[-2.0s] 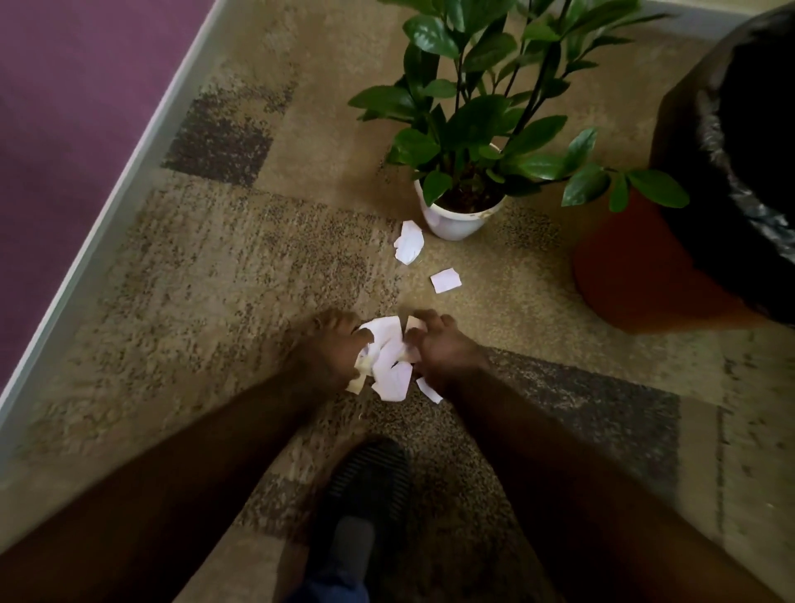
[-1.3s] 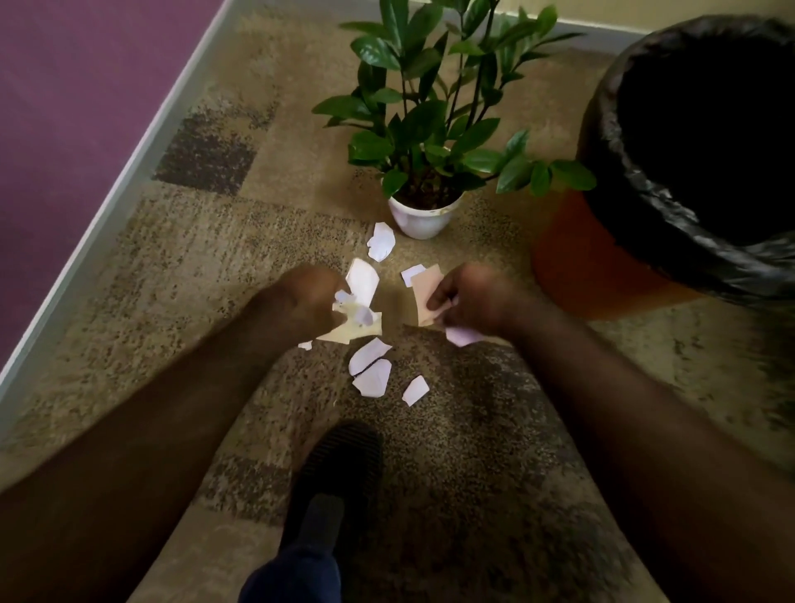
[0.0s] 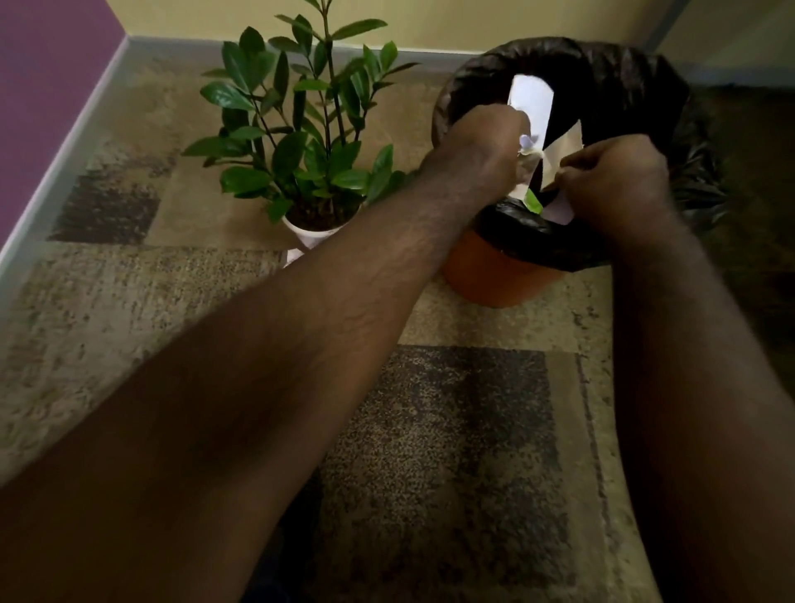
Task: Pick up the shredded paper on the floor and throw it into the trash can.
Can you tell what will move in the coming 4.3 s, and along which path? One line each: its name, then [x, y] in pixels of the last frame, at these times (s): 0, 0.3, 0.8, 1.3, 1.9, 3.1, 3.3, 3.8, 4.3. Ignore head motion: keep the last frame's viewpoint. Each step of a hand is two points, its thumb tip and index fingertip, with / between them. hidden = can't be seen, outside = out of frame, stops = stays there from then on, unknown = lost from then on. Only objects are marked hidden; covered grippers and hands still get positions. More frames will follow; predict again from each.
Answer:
bunch of tan and pink paper scraps: [562, 168] [540, 194] hidden hidden hidden hidden hidden hidden hidden
bunch of pale pink paper scraps: [319, 398] [319, 398] [319, 398] [299, 394] [322, 398] [375, 336] [401, 247] [587, 142] [565, 163]
tiny crumpled white paper scrap: [223, 378] [223, 378] [223, 378] [227, 376] [257, 416] [241, 366] [245, 287] [486, 102] hidden
left hand: [528, 153]/[519, 137] [544, 165]/[549, 99] [237, 277]/[252, 266] [233, 405]/[243, 378] [263, 420]/[268, 416] [255, 357]/[260, 356] [274, 273]/[274, 268] [508, 87]/[506, 83] [532, 134]/[537, 119]
right hand: [567, 165]/[564, 159] [555, 155]/[550, 147] [366, 218]/[337, 234] [297, 428]/[267, 367] [304, 391]/[300, 381] [352, 335]/[357, 325] [370, 244]/[383, 234] [574, 116]/[577, 134] [552, 156]/[559, 150]

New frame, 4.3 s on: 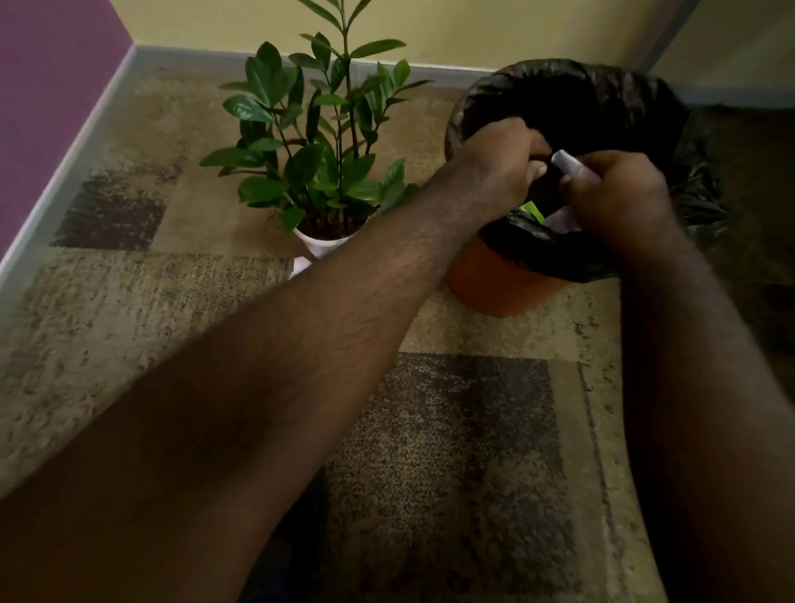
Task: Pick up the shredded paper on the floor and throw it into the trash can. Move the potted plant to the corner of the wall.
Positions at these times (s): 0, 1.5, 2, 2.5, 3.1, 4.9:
irregular white paper scrap: [299, 266] [300, 265] [299, 281] [297, 298] [304, 284] hidden
small rectangular paper scrap: hidden [329, 297] [340, 304] [374, 278] [365, 280] hidden
left hand: [544, 151]/[548, 137] [315, 299]/[308, 269] unknown
right hand: [562, 172]/[567, 166] [348, 313]/[341, 299] [355, 327]/[340, 304] [389, 299]/[381, 293] [375, 302]/[389, 308] [578, 148]/[557, 133]

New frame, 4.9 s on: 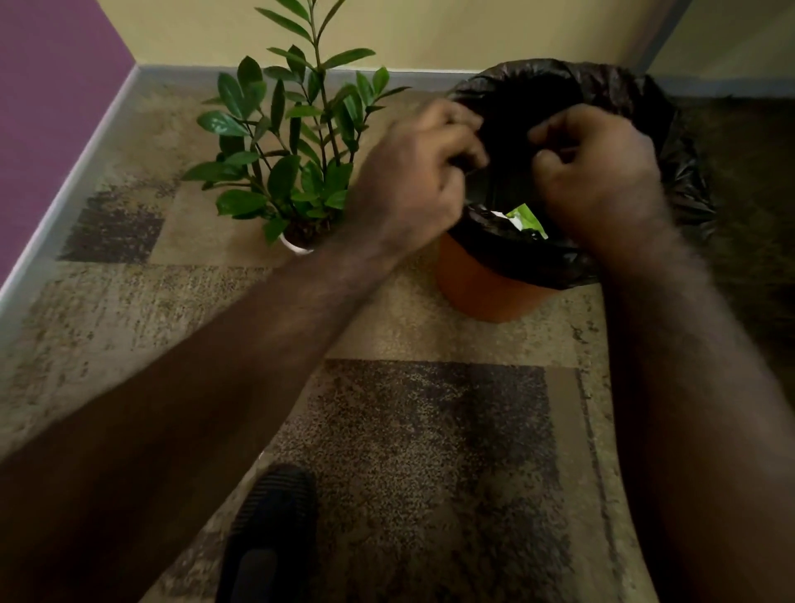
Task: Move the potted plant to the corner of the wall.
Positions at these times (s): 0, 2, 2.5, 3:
green plant in white pot: [304, 174] hidden hidden outside

